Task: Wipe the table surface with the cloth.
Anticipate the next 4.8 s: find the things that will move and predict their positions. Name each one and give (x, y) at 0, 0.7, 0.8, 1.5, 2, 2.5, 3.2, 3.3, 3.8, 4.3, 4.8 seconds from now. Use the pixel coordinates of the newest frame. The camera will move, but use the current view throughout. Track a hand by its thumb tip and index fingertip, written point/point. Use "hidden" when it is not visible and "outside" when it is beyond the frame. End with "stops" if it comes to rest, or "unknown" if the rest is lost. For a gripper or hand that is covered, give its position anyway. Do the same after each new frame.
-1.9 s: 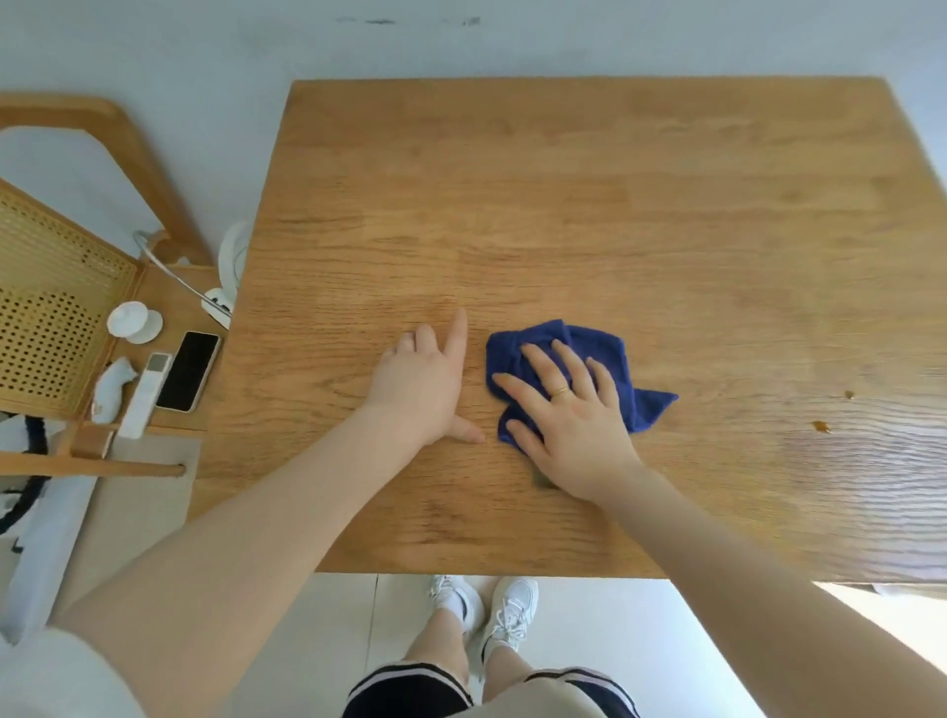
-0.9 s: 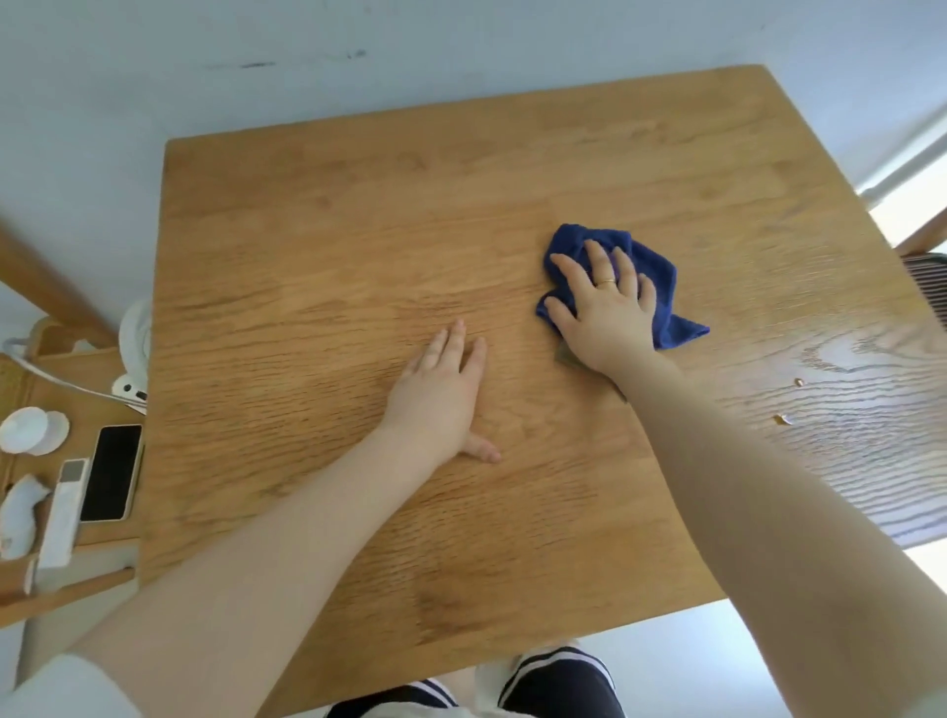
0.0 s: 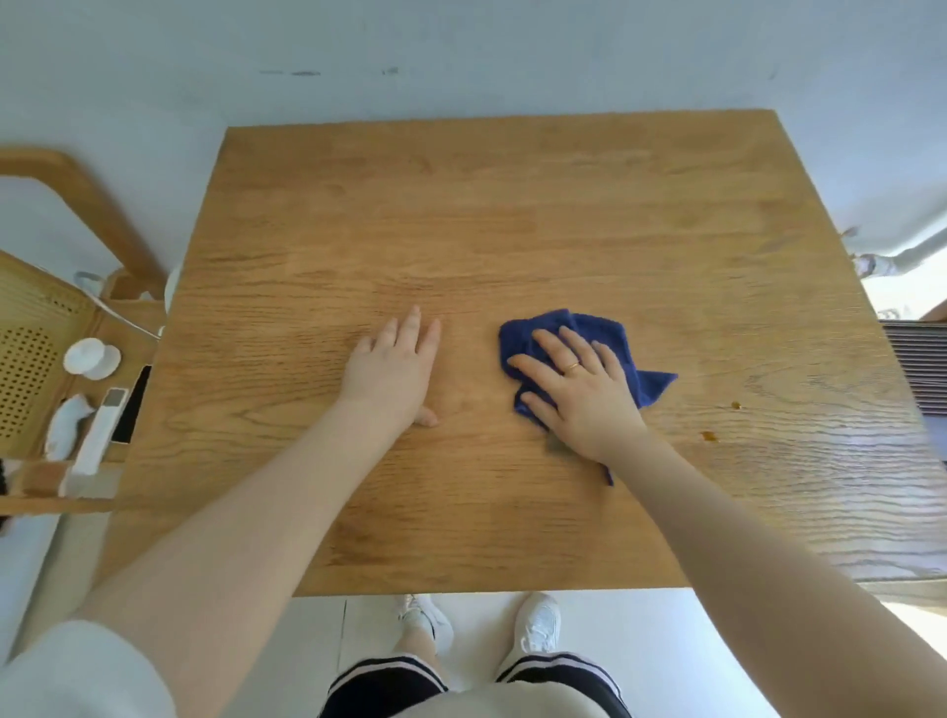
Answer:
blue cloth: (573, 366) (637, 325) (629, 375) (670, 409) (699, 388) (719, 354) (762, 346) (772, 298) (836, 314) (874, 387) (882, 504)
left hand: (440, 416)/(435, 308) (566, 451)/(518, 333) (569, 453)/(519, 334) (571, 453)/(518, 333) (575, 451)/(558, 341) (638, 411)/(598, 311) (693, 407)/(636, 310) (693, 407)/(636, 308) (775, 420)/(734, 308) (770, 440)/(720, 325) (786, 472)/(735, 369)
right hand: (524, 393)/(518, 364) (583, 351)/(576, 320) (586, 410)/(576, 379) (619, 442)/(611, 409) (636, 410)/(635, 378) (669, 381)/(658, 350) (720, 388)/(703, 354) (724, 328)/(708, 301) (786, 337)/(771, 307) (841, 437)/(816, 381) (860, 570)/(824, 506)

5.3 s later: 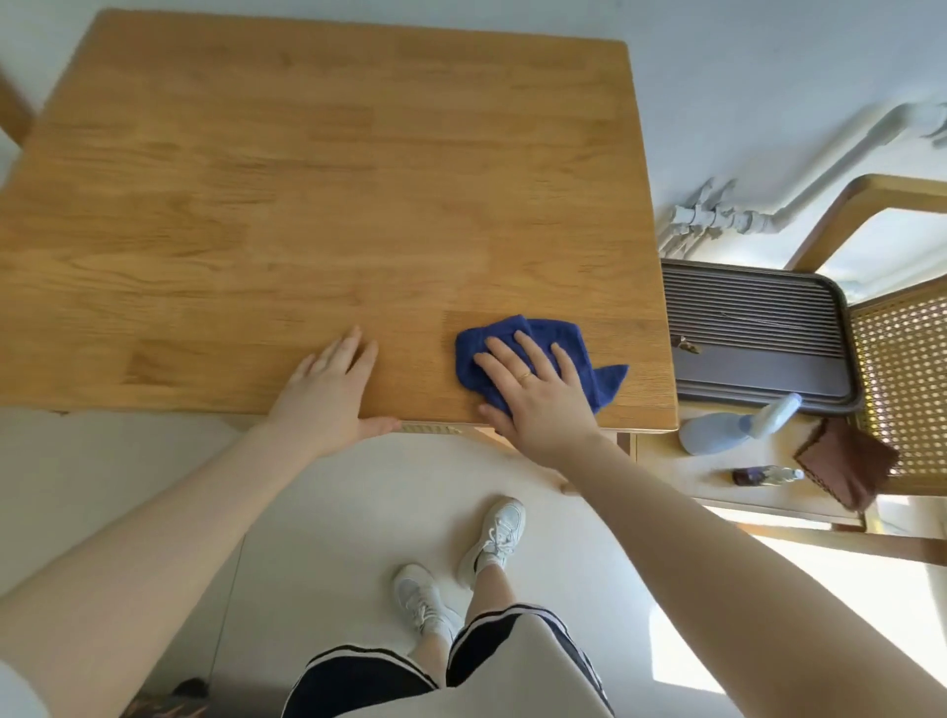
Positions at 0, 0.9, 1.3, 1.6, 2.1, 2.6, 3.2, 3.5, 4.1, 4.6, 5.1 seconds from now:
blue cloth: (533, 364) (462, 342) (421, 296) (421, 342) (396, 369) (324, 361) (235, 343) (246, 316) (199, 324) (168, 317) (145, 321)
left hand: (407, 415)/(374, 328) (374, 387)/(319, 306) (364, 408)/(321, 304) (363, 407)/(320, 307) (342, 416)/(318, 312) (191, 373)/(161, 296) (154, 384)/(100, 303) (155, 383)/(103, 304) (147, 387)/(104, 307) (40, 362)/(16, 317) outside
right hand: (482, 403)/(486, 364) (407, 368)/(411, 328) (379, 326)/(358, 277) (376, 365)/(371, 369) (354, 425)/(346, 398) (265, 394)/(271, 368) (173, 383)/(185, 356) (183, 339)/(196, 308) (137, 365)/(148, 345) (93, 354)/(110, 330) (75, 347)/(96, 325)

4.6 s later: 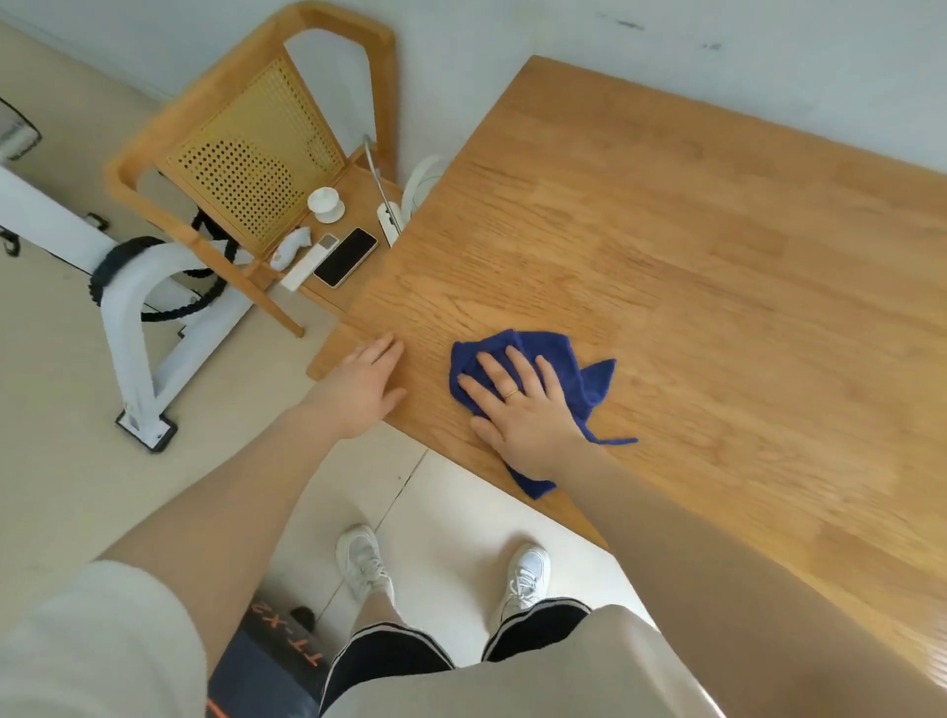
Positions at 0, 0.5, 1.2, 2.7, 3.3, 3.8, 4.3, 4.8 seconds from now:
blue cloth: (527, 394) (501, 386) (482, 411) (565, 296) (426, 257) (531, 108) (496, 159) (508, 142)
left hand: (408, 386)/(399, 334) (347, 327)/(371, 296) (320, 320)/(346, 280) (383, 318)/(389, 252) (385, 172)/(399, 176) (443, 87)/(457, 80) (496, 71)/(539, 49) (502, 89)/(542, 71)
right hand: (468, 413)/(465, 376) (440, 387)/(449, 362) (429, 405)/(459, 387) (516, 285)/(535, 251) (379, 258)/(390, 249) (498, 116)/(502, 102) (471, 188)/(487, 132) (483, 163)/(498, 118)

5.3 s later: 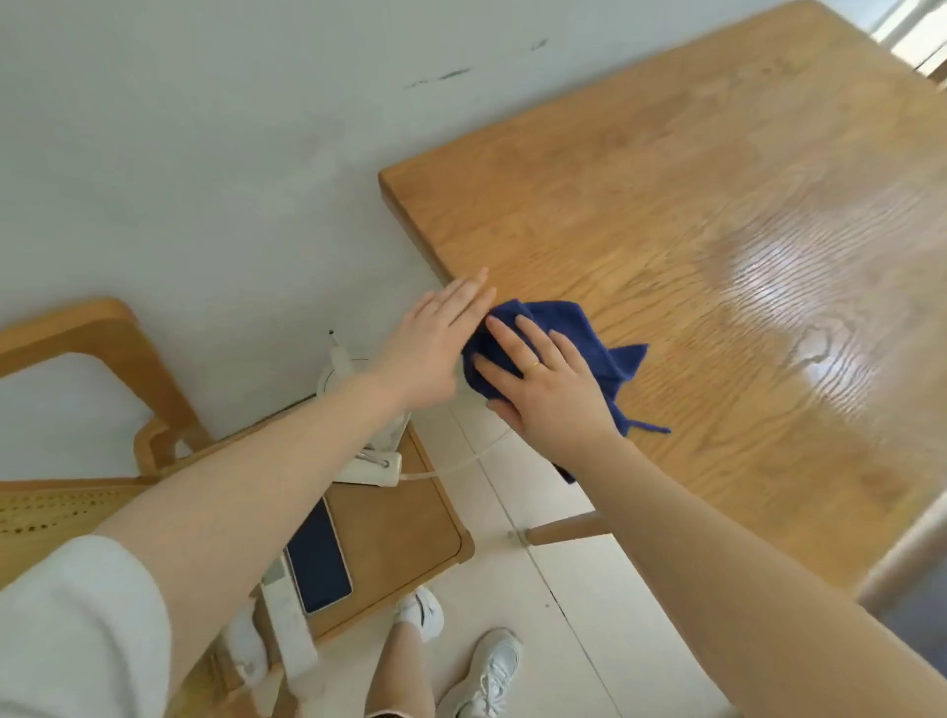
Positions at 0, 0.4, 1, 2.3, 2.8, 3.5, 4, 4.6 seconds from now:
blue cloth: (549, 363) (659, 528) (733, 611) (830, 550) (920, 462) outside outside outside
left hand: (451, 349)/(491, 280) (483, 404)/(525, 355) (610, 465)/(660, 411) (734, 609)/(730, 474) (901, 534)/(906, 442) (932, 501)/(904, 411) outside outside
right hand: (496, 402)/(485, 368) (637, 573)/(591, 523) (705, 660)/(685, 581) (808, 537)/(871, 516) (909, 451)/outside (935, 439)/outside outside outside

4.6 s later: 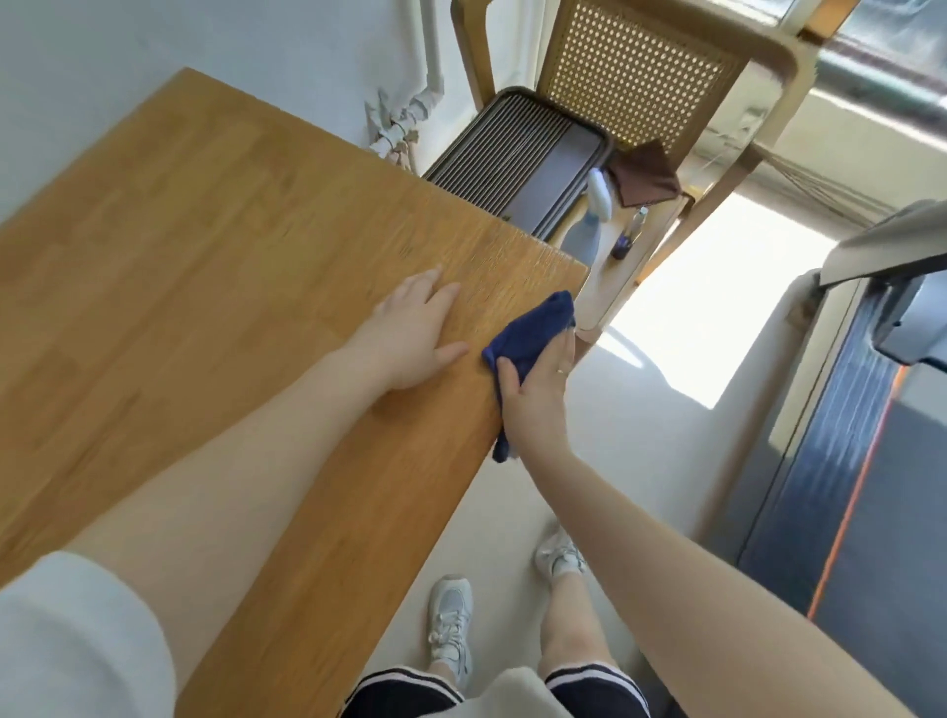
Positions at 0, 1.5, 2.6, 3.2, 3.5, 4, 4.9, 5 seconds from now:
blue cloth: (528, 346) (407, 196) (374, 177) (286, 125) (305, 132) (227, 101) (277, 126) (300, 135)
left hand: (468, 341)/(456, 271) (487, 289)/(389, 203) (488, 288)/(368, 204) (339, 179)/(239, 136) (297, 168)/(198, 102) (299, 171)/(205, 110) (295, 175)/(201, 117) (293, 176)/(188, 118)
right hand: (505, 349)/(561, 311) (405, 210)/(379, 187) (381, 198)/(345, 172) (288, 140)/(264, 111) (311, 159)/(276, 124) (230, 119)/(202, 92) (286, 151)/(255, 127) (310, 164)/(276, 140)

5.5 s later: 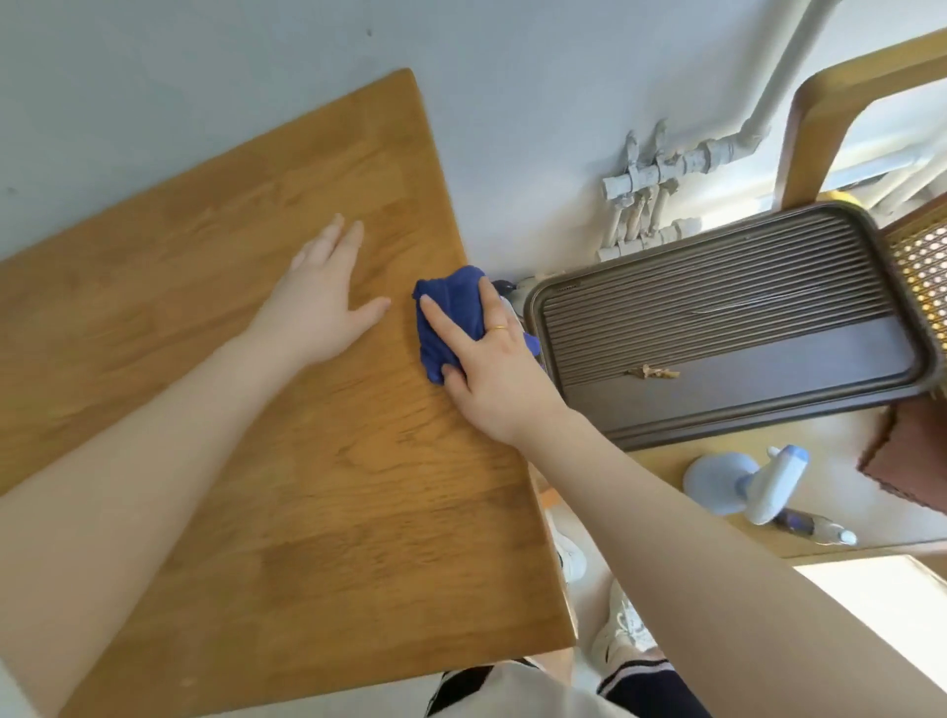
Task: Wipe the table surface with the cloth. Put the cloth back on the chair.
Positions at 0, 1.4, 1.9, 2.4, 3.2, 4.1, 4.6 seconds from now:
blue cloth: (459, 323) (515, 573) (251, 681) outside outside outside outside
left hand: (389, 295)/(354, 213) (431, 585)/(364, 471) (140, 712)/(139, 629) outside outside outside outside
right hand: (443, 358)/(430, 286) (495, 638)/(458, 593) (163, 676)/(155, 639) outside outside outside outside

